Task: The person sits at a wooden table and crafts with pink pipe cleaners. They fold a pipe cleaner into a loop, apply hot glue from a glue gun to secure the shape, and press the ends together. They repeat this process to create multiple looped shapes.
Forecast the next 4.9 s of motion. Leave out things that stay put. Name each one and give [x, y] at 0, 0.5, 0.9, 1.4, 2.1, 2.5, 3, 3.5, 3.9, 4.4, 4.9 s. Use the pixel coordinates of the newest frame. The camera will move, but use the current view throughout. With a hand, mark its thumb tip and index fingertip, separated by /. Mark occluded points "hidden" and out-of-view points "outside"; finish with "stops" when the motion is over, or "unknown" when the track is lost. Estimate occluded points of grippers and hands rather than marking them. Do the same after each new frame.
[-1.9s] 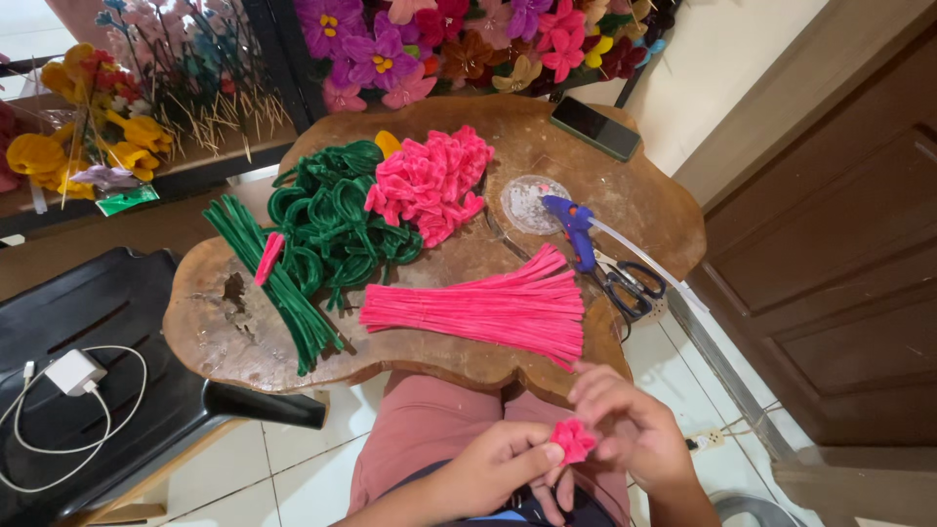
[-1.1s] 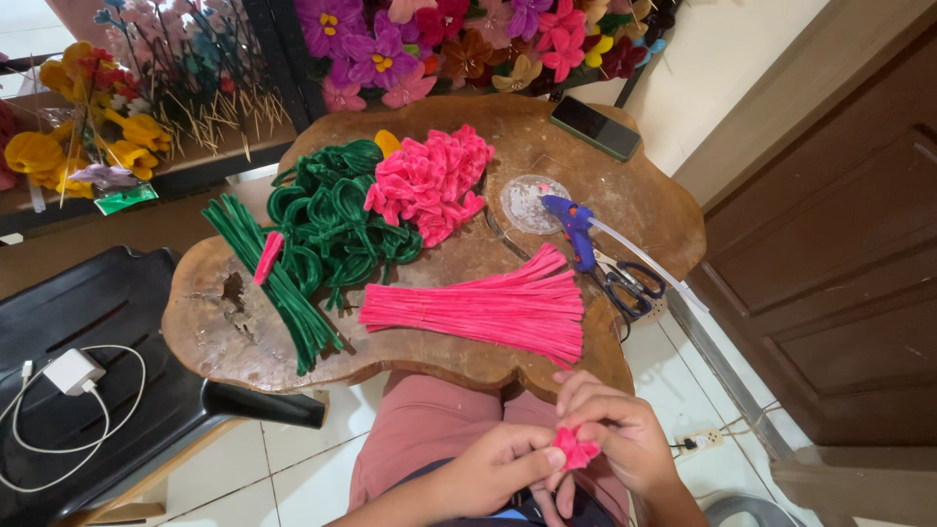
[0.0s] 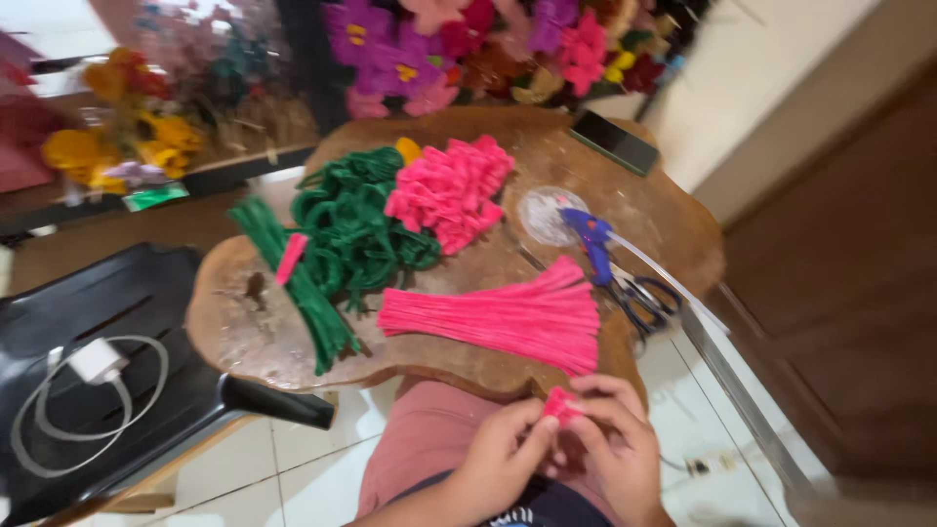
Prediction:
small pink pipe cleaner heart: [561, 407] [561, 415] [465, 289] [379, 177] stops
long pink pipe cleaner: hidden hidden hidden hidden hidden hidden hidden [605, 360] [618, 362] [597, 326] [597, 303]
left hand: [555, 419]/[558, 444] [562, 427]/[556, 455] [412, 197]/[405, 225] [438, 275]/[420, 291] [452, 328]/[454, 314] [453, 324]/[450, 316] [453, 329]/[449, 315] [471, 343]/[472, 327] [482, 347]/[478, 345] [504, 369]/[510, 359] [543, 390]/[551, 396]
right hand: [575, 416]/[567, 409] [587, 441]/[575, 416] [613, 399]/[604, 373] [589, 404]/[581, 386] [564, 412]/[553, 410] [547, 370]/[547, 360] [586, 373]/[588, 364] [638, 378]/[636, 363] [679, 377]/[679, 361] [659, 403]/[664, 382] [601, 407]/[578, 393]

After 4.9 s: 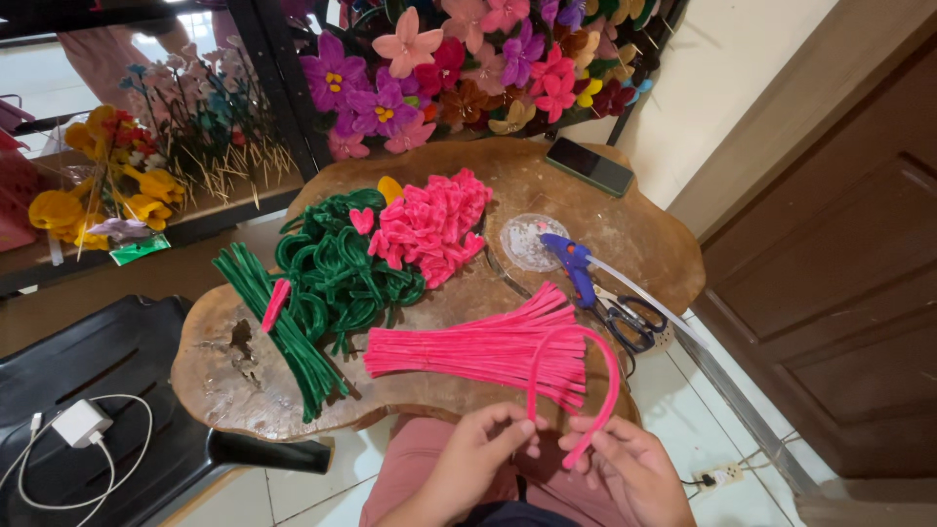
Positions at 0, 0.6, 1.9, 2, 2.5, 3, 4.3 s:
long pink pipe cleaner: [583, 331] [573, 350] [557, 452] [558, 469] [554, 488] [539, 445] [551, 500]
left hand: [534, 424]/[544, 429] [560, 473]/[568, 486] [529, 470]/[515, 472] [528, 461]/[518, 459] [551, 447]/[528, 449] [545, 419]/[551, 418] [561, 438]/[551, 435]
right hand: [595, 436]/[572, 422] [569, 453]/[554, 446] [536, 470]/[532, 455] [533, 475]/[532, 451] [553, 456]/[538, 457] [557, 441]/[555, 429] [571, 434]/[560, 427]

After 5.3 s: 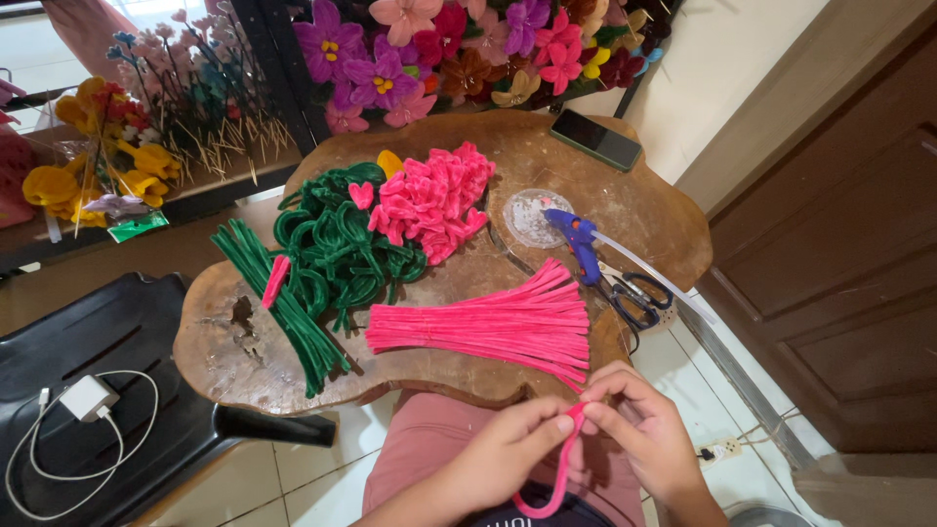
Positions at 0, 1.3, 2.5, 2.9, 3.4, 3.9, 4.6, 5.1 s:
long pink pipe cleaner: [561, 476] [514, 451] [611, 457] [602, 447] [607, 453] [604, 463] [587, 465] [590, 460]
short folded pink pipe cleaner: [275, 281] [236, 286] [349, 207] stops
left hand: [573, 420]/[587, 436] [274, 272]/[268, 279] [605, 426]/[609, 446] [613, 419]/[611, 442] [621, 424]/[622, 447] [622, 422]/[620, 448] [612, 431]/[620, 448] [596, 412]/[609, 461]
right hand: [588, 406]/[589, 404] [548, 444]/[543, 438] [632, 422]/[628, 413] [634, 417]/[630, 404] [639, 426]/[641, 412] [636, 424]/[638, 424] [618, 426]/[613, 424] [602, 406]/[591, 405]

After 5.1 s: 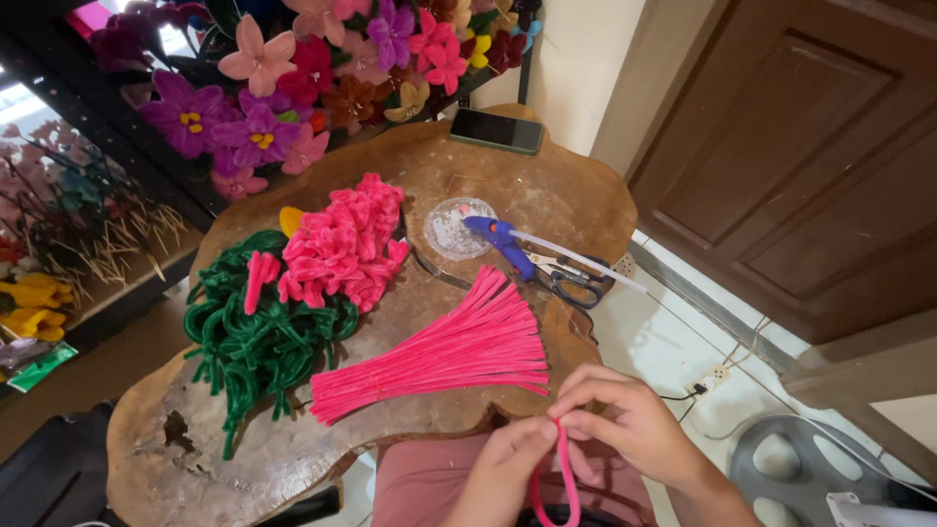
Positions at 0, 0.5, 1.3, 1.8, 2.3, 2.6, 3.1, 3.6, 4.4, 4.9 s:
long pink pipe cleaner: [565, 476] [559, 471] [551, 467] [546, 459] [538, 456] [537, 455] [520, 416] [478, 341] [459, 331] [482, 352]
blue hot glue gun: [499, 239] [499, 239] [499, 239] [499, 239] [499, 239] [499, 239] [499, 239] [499, 239] [550, 229] [607, 286]
left hand: [558, 424]/[586, 468] [552, 418]/[575, 447] [546, 417]/[558, 451] [544, 421]/[557, 446] [542, 424]/[548, 456] [539, 424]/[558, 444] [521, 396]/[537, 408] [476, 322]/[496, 325] [457, 313]/[478, 314] [485, 343]/[509, 334]
right hand: [562, 416]/[552, 418] [569, 415]/[556, 401] [556, 424]/[560, 397] [552, 425]/[551, 409] [548, 405]/[546, 409] [550, 404]/[547, 406] [533, 374]/[533, 375] [528, 281]/[541, 240] [561, 254]/[553, 244] [634, 297]/[616, 281]

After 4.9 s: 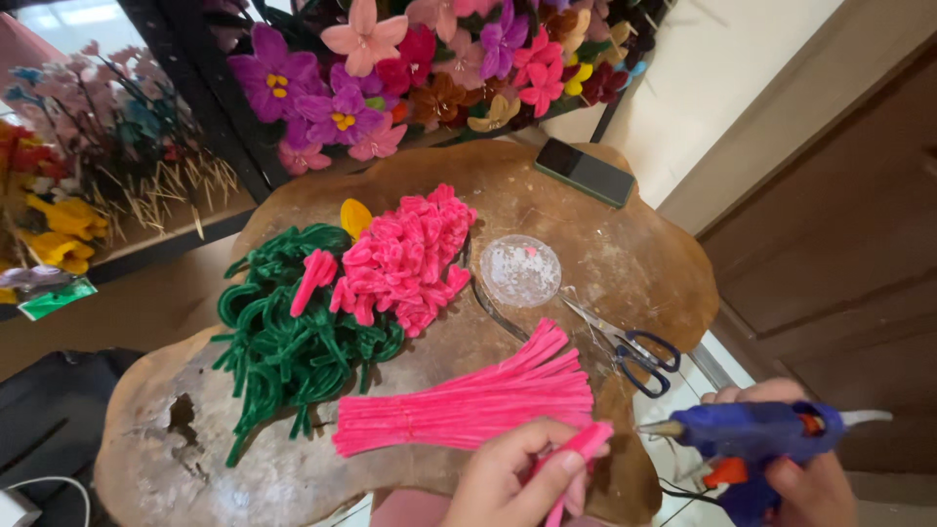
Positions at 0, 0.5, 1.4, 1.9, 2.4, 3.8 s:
long pink pipe cleaner: [571, 460] outside outside outside outside outside
blue hot glue gun: [750, 439] outside outside outside outside outside
left hand: [580, 452]/[604, 446] outside outside outside outside outside
right hand: [777, 460]/[741, 422] outside/[829, 496] outside outside outside outside

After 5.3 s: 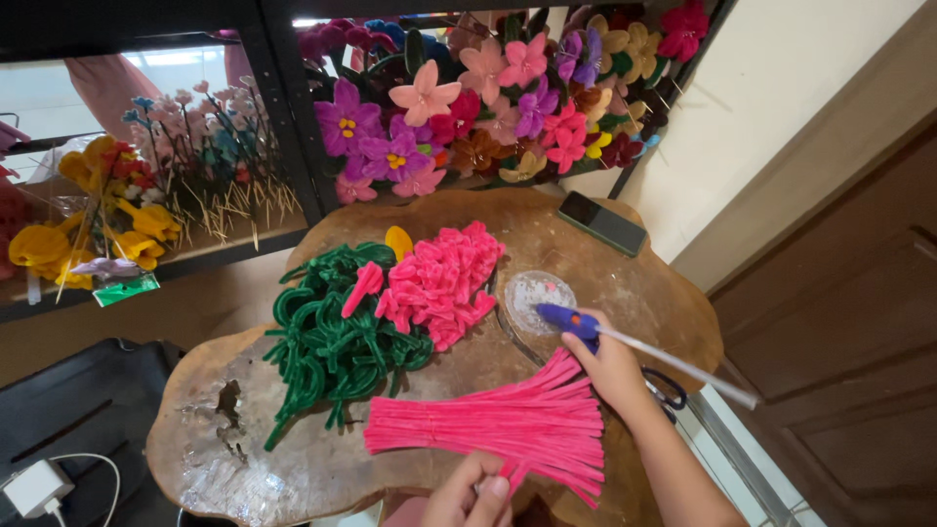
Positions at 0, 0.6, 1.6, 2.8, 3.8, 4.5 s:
long pink pipe cleaner: [509, 476] [547, 471] outside outside outside outside
blue hot glue gun: [572, 324] [590, 346] stops
left hand: [504, 480]/[510, 485] [549, 478]/[550, 482] outside/[616, 517] outside outside outside
right hand: [566, 335]/[575, 313] [621, 445]/[608, 439] outside/[676, 519] outside outside outside

